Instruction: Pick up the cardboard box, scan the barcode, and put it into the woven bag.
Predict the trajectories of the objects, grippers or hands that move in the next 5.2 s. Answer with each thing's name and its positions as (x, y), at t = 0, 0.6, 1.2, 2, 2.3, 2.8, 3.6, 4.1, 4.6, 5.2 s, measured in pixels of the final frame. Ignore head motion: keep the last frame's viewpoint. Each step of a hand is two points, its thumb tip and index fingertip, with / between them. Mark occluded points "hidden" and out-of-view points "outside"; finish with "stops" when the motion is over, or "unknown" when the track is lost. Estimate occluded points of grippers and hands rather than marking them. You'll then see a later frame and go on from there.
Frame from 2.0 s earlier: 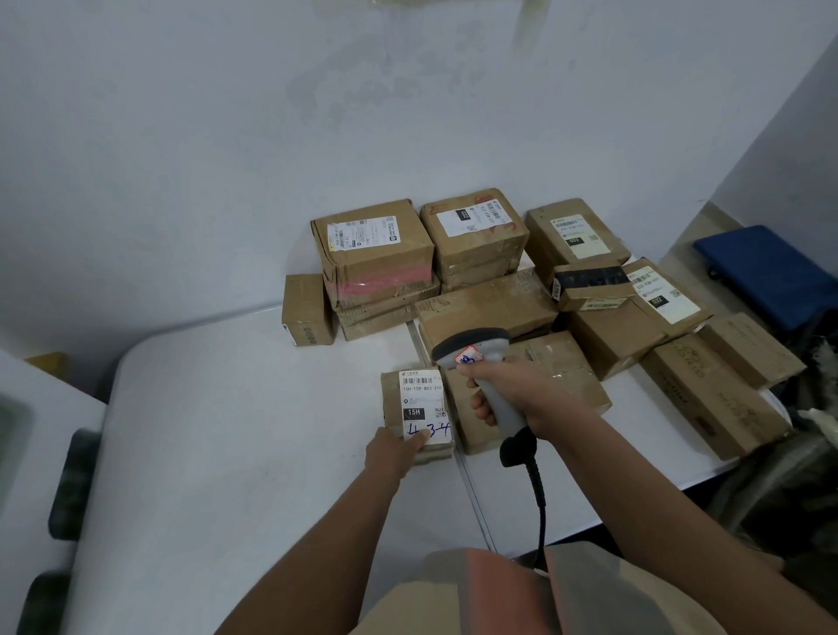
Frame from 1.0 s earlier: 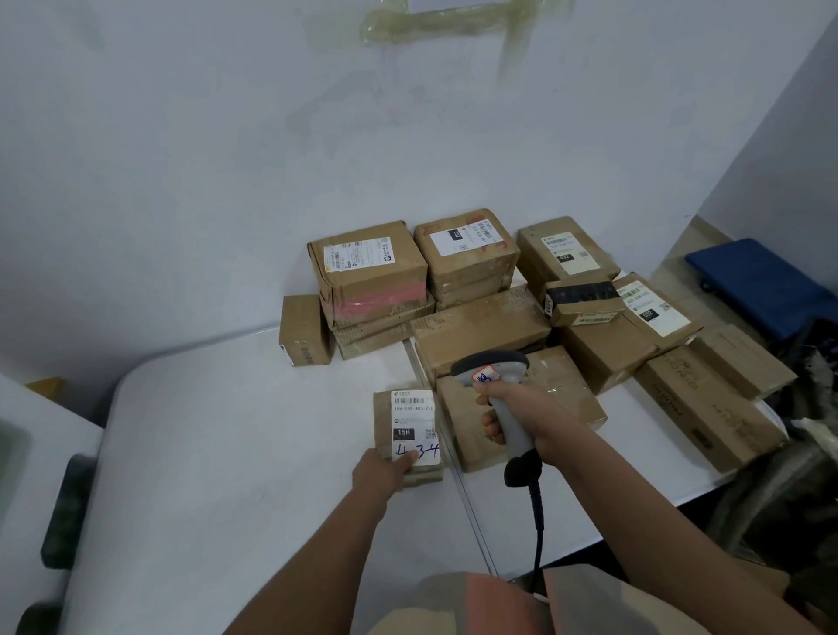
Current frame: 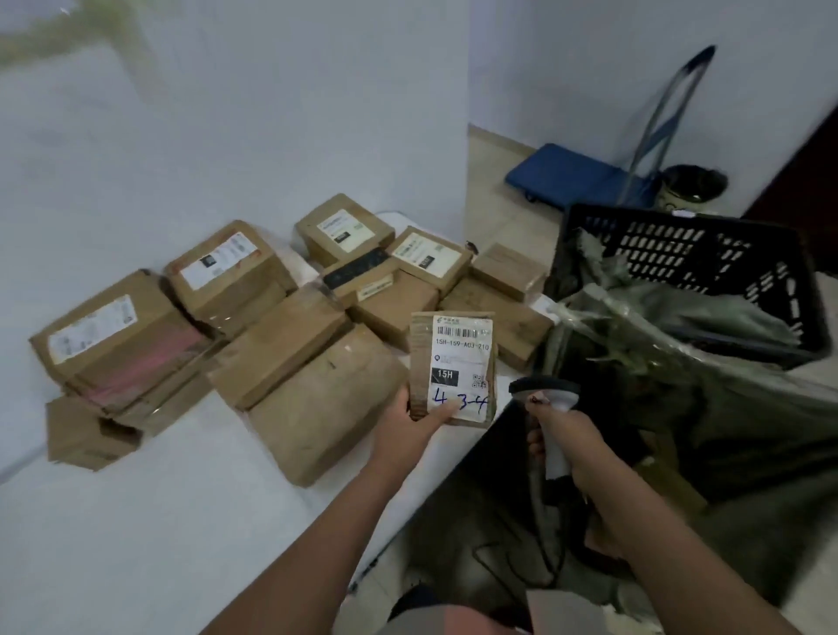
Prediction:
gray handheld barcode scanner: (549, 412) (807, 508) outside (708, 457) (624, 420) (468, 330) (446, 302) (426, 320) (411, 363) (416, 371)
small cardboard box marked 4-3-4: (453, 368) (651, 483) (692, 464) hidden hidden hidden hidden hidden (659, 481) (659, 481)
small cardboard box with black tape: (361, 278) (361, 278) (361, 278) (361, 278) (361, 278) (361, 278) (384, 276) (350, 330) (335, 381) (327, 370)
left hand: (458, 404)/(441, 387) (682, 495)/(661, 501) (728, 485)/(724, 485) (576, 478)/(579, 477) (531, 450)/(531, 446) (383, 396)/(387, 389) (374, 303)/(364, 260) (321, 321)/(350, 339) (310, 377)/(326, 399) (314, 384)/(315, 388)
right hand: (524, 400)/(528, 426) (776, 481)/(774, 506) (828, 515)/(832, 541) (679, 441)/(680, 466) (601, 410)/(602, 431) (443, 321)/(450, 337) (425, 295)/(430, 310) (402, 314)/(410, 328) (386, 356)/(393, 375) (391, 362)/(397, 380)

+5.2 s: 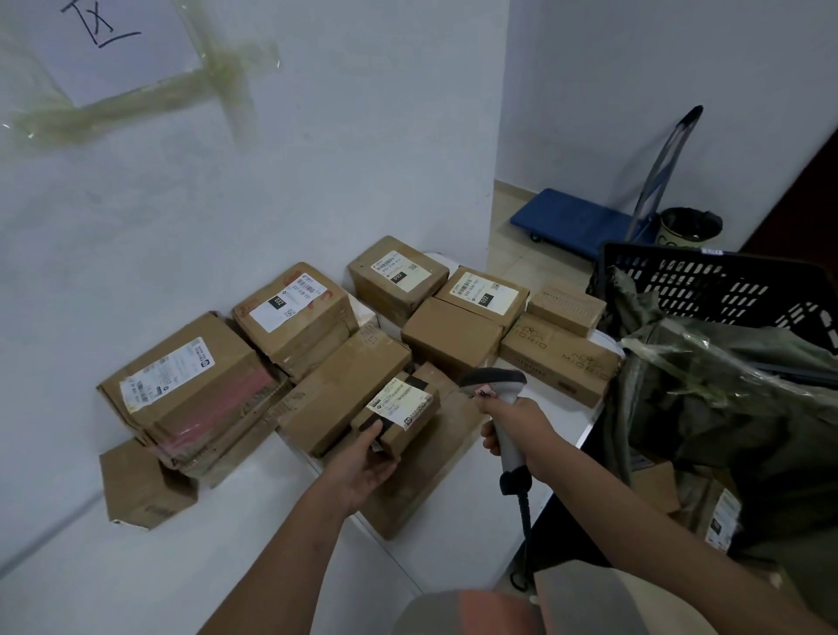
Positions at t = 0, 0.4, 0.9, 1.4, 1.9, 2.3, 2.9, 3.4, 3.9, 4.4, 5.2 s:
gray handheld barcode scanner: (503, 408) (494, 402) (487, 386) (482, 386) (486, 387) (508, 396) (776, 495) outside outside (675, 424) (422, 326)
small cardboard box with black tape: (397, 412) (398, 403) (402, 405) (402, 405) (402, 403) (415, 398) (643, 460) (769, 468) hidden hidden hidden
left hand: (386, 428)/(383, 432) (389, 441)/(369, 412) (390, 436)/(378, 409) (389, 434)/(378, 408) (390, 430)/(379, 404) (403, 431)/(386, 401) (624, 451)/(599, 437) (755, 460)/(700, 452) (727, 490)/(710, 492) (570, 470)/(567, 464) (336, 404)/(339, 376)
right hand: (476, 401)/(482, 419) (467, 395)/(473, 410) (458, 391)/(470, 404) (453, 393)/(464, 402) (457, 394)/(467, 401) (481, 397)/(487, 406) (747, 470)/(752, 494) outside outside (650, 426)/(654, 440) (394, 323)/(404, 340)

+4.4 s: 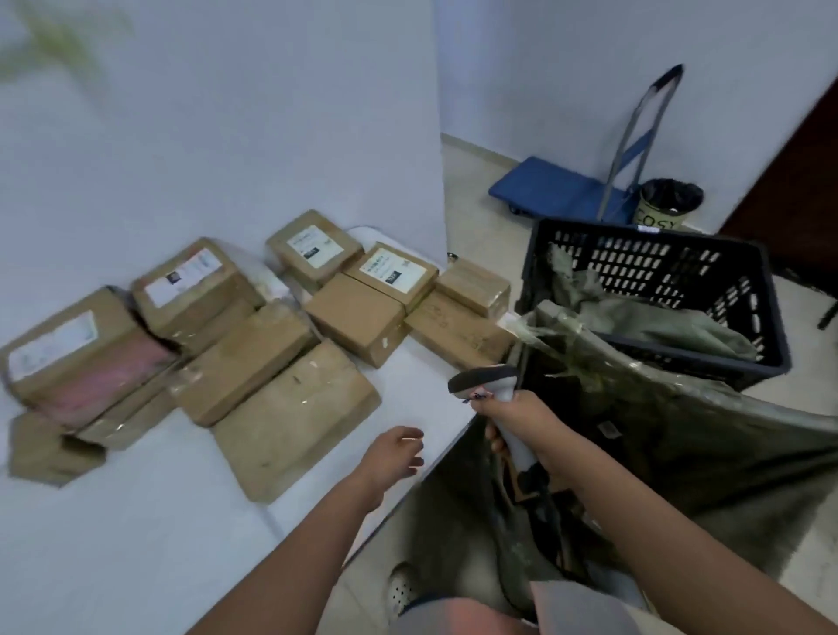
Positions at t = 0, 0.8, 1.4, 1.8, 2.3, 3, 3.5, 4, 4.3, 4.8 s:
gray handheld barcode scanner: (498, 402) (258, 304) (195, 254) (217, 260) (239, 270) (238, 276) (276, 289) (292, 288) (292, 289) (311, 271)
cardboard box with red print and 032 label: (175, 290) (175, 290) (175, 290) (174, 284) (190, 285) (210, 291) (222, 309) (226, 311) (231, 314) (236, 297)
left hand: (419, 443)/(422, 437) (198, 378)/(208, 351) (142, 312)/(125, 305) (151, 308)/(140, 301) (157, 293)/(132, 268) (182, 287)/(159, 257) (193, 301)/(172, 278) (202, 312)/(203, 279) (208, 317)/(197, 269) (203, 310)/(177, 284)
right hand: (473, 403)/(478, 417) (229, 301)/(242, 317) (170, 255)/(187, 271) (195, 259)/(213, 270) (214, 266)/(236, 279) (223, 273)/(230, 277) (254, 288)/(263, 300) (273, 281)/(281, 295) (278, 286)/(277, 296) (286, 264)/(294, 279)

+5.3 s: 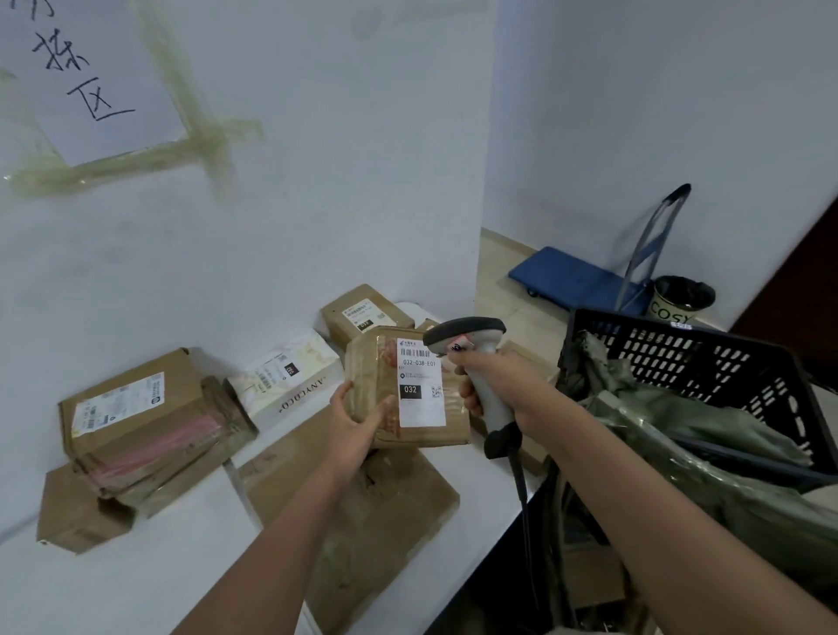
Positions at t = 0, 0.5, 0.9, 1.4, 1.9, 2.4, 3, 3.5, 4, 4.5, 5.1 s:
gray handheld barcode scanner: (478, 360) (509, 366) (510, 369) (630, 454) (803, 633) outside outside outside outside outside (783, 609)
cardboard box with red print and 032 label: (409, 388) (428, 397) (428, 396) (492, 426) (647, 544) (682, 599) (666, 579) (709, 593) outside outside outside
left hand: (400, 396)/(359, 379) (422, 407)/(378, 390) (422, 404)/(375, 386) (483, 446)/(432, 411) (629, 543)/(574, 496) (677, 594)/(607, 557) (665, 583)/(599, 544) outside/(690, 563) outside outside (615, 578)/(631, 558)
right hand: (448, 356)/(456, 375) (479, 360)/(489, 382) (478, 364)/(489, 384) (606, 442)/(600, 461) (775, 589)/(762, 618) outside outside outside outside outside (753, 610)/(756, 626)

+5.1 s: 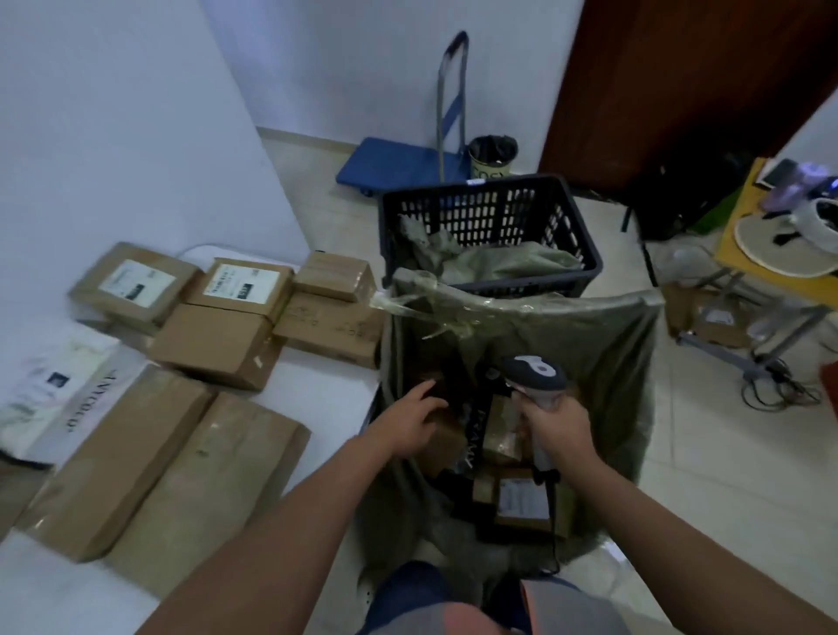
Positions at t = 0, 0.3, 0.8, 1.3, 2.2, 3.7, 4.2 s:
gray handheld barcode scanner: (534, 386) (358, 361) (61, 384) (102, 397) (133, 406) (45, 397) (49, 392)
long cardboard box marked 4-3-13: (115, 461) (115, 461) (115, 461) (130, 441) (81, 471) (58, 444) (53, 444)
left hand: (432, 423)/(444, 400) (304, 435)/(320, 411) (87, 511)/(88, 470) (93, 529)/(60, 462) (28, 506)/outside (25, 505)/outside (25, 504)/outside
right hand: (516, 397)/(521, 407) (334, 371)/(341, 376) (24, 401)/(46, 402) (70, 409)/(87, 416) (96, 420)/(122, 415) (8, 407)/(22, 428) (13, 401)/(27, 419)

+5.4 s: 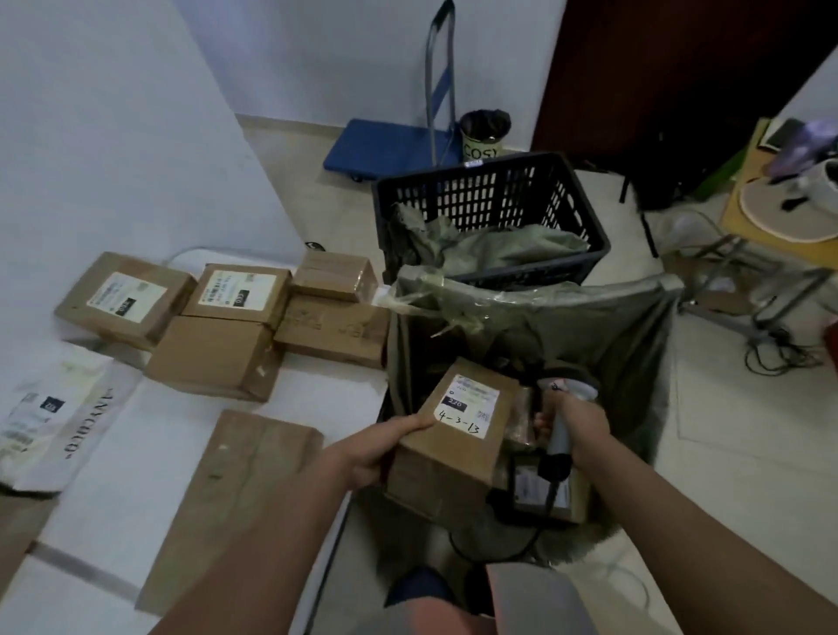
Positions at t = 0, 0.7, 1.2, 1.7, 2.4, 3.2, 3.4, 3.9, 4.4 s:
gray handheld barcode scanner: (564, 403) (601, 379) (611, 384) (543, 378) (226, 433) outside outside outside (78, 529)
long cardboard box marked 4-3-13: (454, 440) (492, 382) (501, 375) (487, 377) (487, 377) hidden hidden hidden hidden
left hand: (437, 420)/(438, 433) (486, 361)/(458, 393) (532, 403)/(511, 374) (475, 413)/(478, 401) (170, 527)/(185, 504) outside outside outside outside
right hand: (545, 387)/(557, 413) (581, 369)/(582, 384) (591, 373)/(593, 387) (522, 376)/(523, 388) (195, 453)/(211, 458) outside outside outside (41, 559)/(71, 558)

